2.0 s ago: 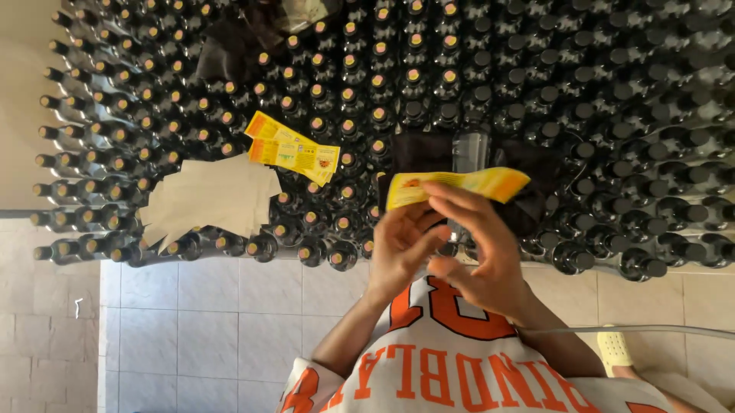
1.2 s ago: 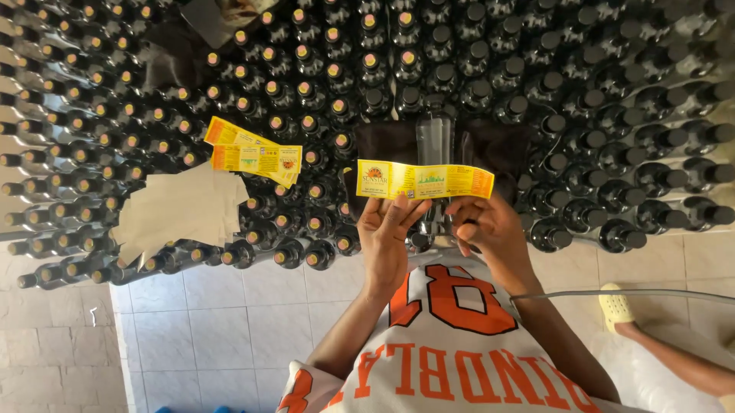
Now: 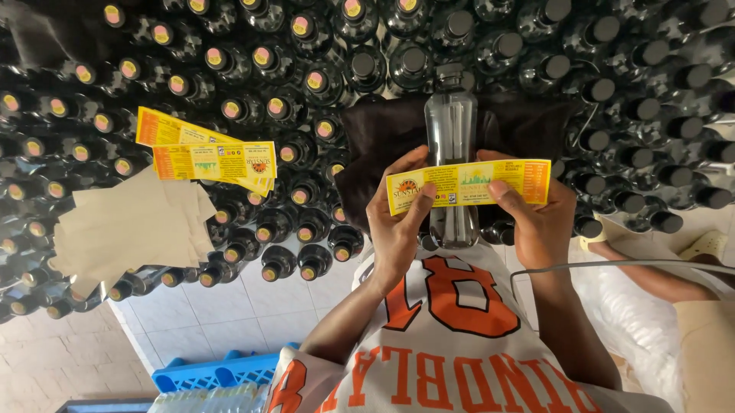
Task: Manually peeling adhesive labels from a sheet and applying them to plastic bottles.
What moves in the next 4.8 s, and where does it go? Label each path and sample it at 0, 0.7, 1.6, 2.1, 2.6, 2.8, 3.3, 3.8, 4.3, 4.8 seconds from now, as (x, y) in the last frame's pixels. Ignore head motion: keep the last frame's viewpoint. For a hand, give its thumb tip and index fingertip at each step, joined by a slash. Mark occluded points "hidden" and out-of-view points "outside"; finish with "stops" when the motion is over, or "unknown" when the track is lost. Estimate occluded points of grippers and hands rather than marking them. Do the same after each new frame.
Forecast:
yellow printed label: (467, 185) (469, 175) (465, 161) (464, 159) (464, 159) (463, 160) (460, 160) (466, 169) (524, 232) (528, 242)
clear plastic bottle with black cap: (452, 158) (452, 158) (452, 158) (452, 158) (452, 158) (452, 158) (452, 158) (450, 154) (527, 159) (542, 162)
left hand: (435, 187)/(423, 157) (439, 182)/(425, 154) (432, 166)/(418, 134) (433, 165)/(421, 137) (433, 166)/(421, 139) (432, 166)/(421, 138) (432, 164)/(416, 133) (436, 175)/(419, 142) (519, 273)/(485, 203) (514, 296)/(512, 276)
right hand: (486, 182)/(489, 170) (481, 167)/(490, 159) (483, 159)/(489, 157) (483, 157)/(487, 154) (485, 158)/(488, 153) (483, 158)/(487, 153) (478, 160)/(485, 155) (487, 179)/(497, 168) (452, 268)/(474, 194) (461, 228)/(501, 192)

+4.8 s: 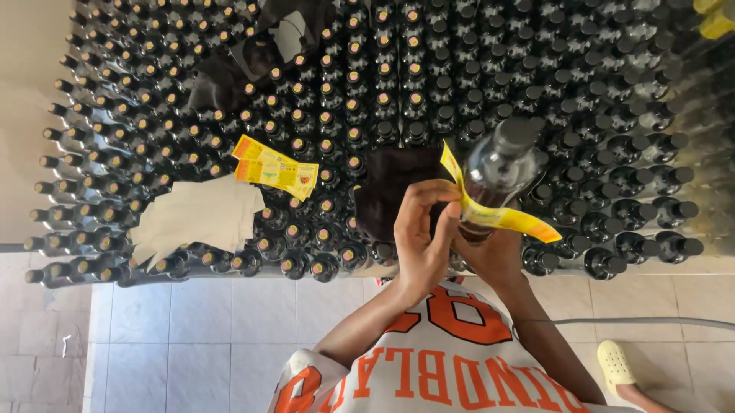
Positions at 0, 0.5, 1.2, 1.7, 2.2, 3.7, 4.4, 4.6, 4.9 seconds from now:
yellow printed label: (482, 213) (453, 227) (453, 218) (447, 206) (449, 211) (454, 210) (461, 211) (460, 209) (452, 207)
clear plastic bottle with black cap: (496, 178) (432, 205) (435, 197) (438, 199) (444, 193) (447, 197) (459, 198) (458, 195) (450, 196)
left hand: (458, 202)/(457, 191) (423, 197)/(436, 178) (394, 188)/(415, 171) (441, 229)/(427, 178) (444, 206)/(413, 167) (451, 212)/(425, 161) (464, 211)/(440, 168) (465, 210)/(439, 168) (456, 202)/(438, 161)
right hand: (444, 232)/(473, 205) (439, 235)/(474, 200) (424, 252)/(449, 217) (444, 255)/(447, 212) (443, 248)/(461, 199) (443, 245)/(475, 203) (478, 209)/(485, 205) (483, 208)/(487, 206) (499, 208)/(505, 183)

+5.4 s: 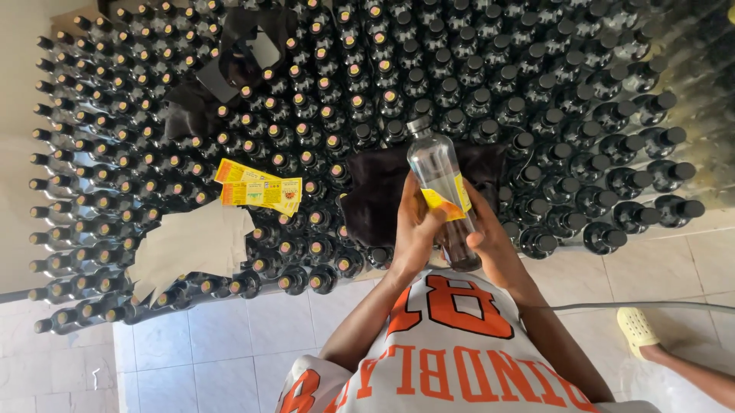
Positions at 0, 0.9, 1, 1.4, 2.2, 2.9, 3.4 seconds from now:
yellow printed label: (446, 201) (453, 203) (456, 203) (459, 202) (520, 221) outside hidden
clear plastic bottle with black cap: (443, 193) (450, 193) (453, 191) (452, 190) (519, 197) outside hidden
left hand: (448, 204)/(421, 159) (461, 216)/(430, 162) (467, 219)/(433, 165) (458, 198)/(441, 156) (544, 238)/(523, 198) (639, 196)/(642, 130) (484, 189)/(442, 162)
right hand: (472, 237)/(459, 177) (466, 252)/(482, 176) (471, 255)/(485, 176) (453, 255)/(493, 169) (607, 238)/(611, 168) outside unknown

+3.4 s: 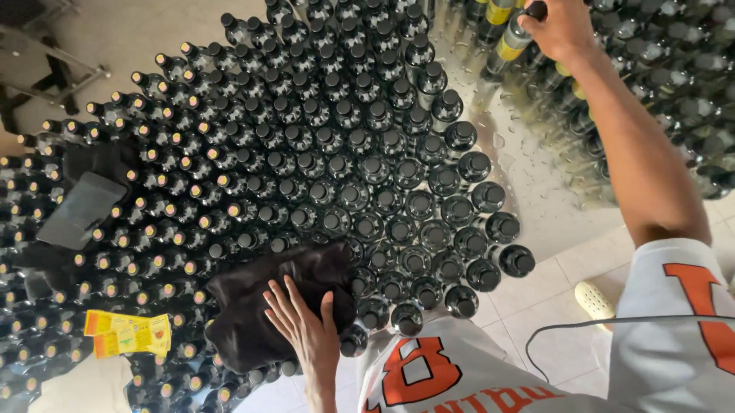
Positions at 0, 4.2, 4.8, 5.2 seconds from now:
left hand: (330, 296)/(285, 279) (334, 282)/(299, 265) (294, 312)/(265, 286) (260, 347)/(248, 323)

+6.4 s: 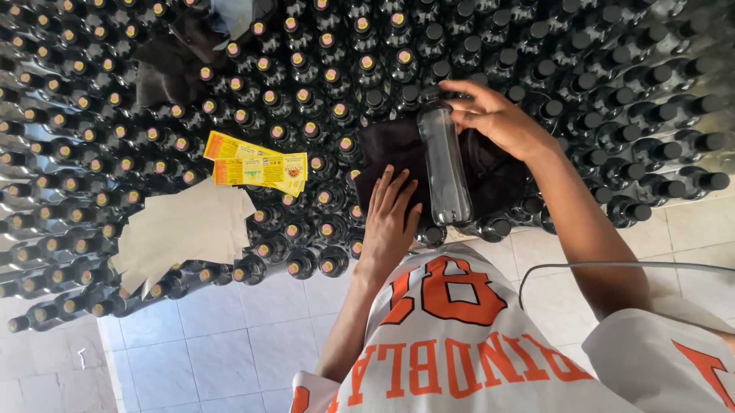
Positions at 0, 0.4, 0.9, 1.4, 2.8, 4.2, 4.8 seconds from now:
yellow printed label: (260, 170) (260, 170) (260, 170) (260, 170) (263, 170) (521, 180) (543, 186)
white backing paper strip: hidden hidden hidden hidden hidden (536, 184) (568, 189)
left hand: (421, 204)/(417, 180) (419, 204)/(415, 180) (417, 204)/(415, 181) (420, 204)/(415, 181) (305, 185)/(291, 168) (522, 174)/(522, 168) (549, 166)/(530, 138)
right hand: (453, 114)/(442, 84) (428, 130)/(443, 85) (433, 125)/(442, 99) (439, 132)/(450, 104) (519, 142)/(516, 131) (536, 174)/(536, 157) (632, 167)/(622, 150)

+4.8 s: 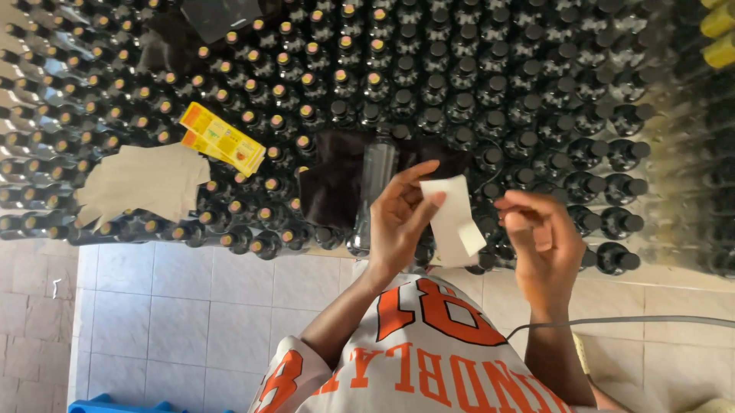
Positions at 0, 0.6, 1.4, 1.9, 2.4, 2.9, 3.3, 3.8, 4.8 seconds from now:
yellow printed label: (451, 218) (528, 199) (372, 191) (434, 196) (332, 184) (374, 204) (377, 192) (371, 170) (375, 170)
white backing paper strip: (450, 220) (520, 214) (252, 184) (115, 176) hidden hidden hidden hidden hidden
left hand: (437, 195)/(429, 167) (502, 248)/(508, 205) (182, 176)/(209, 188) (71, 162)/(62, 155) (327, 226)/(320, 191) (335, 200)/(340, 195) (348, 193)/(343, 199) (351, 173)/(345, 179) (350, 171)/(344, 179)
right hand: (502, 213)/(502, 197) (537, 221)/(535, 219) (440, 207)/(442, 211) (498, 228)/(460, 231) (307, 249)/(321, 204) (391, 218)/(393, 221) (392, 195)/(399, 196) (384, 176)/(398, 176) (390, 180)/(405, 182)

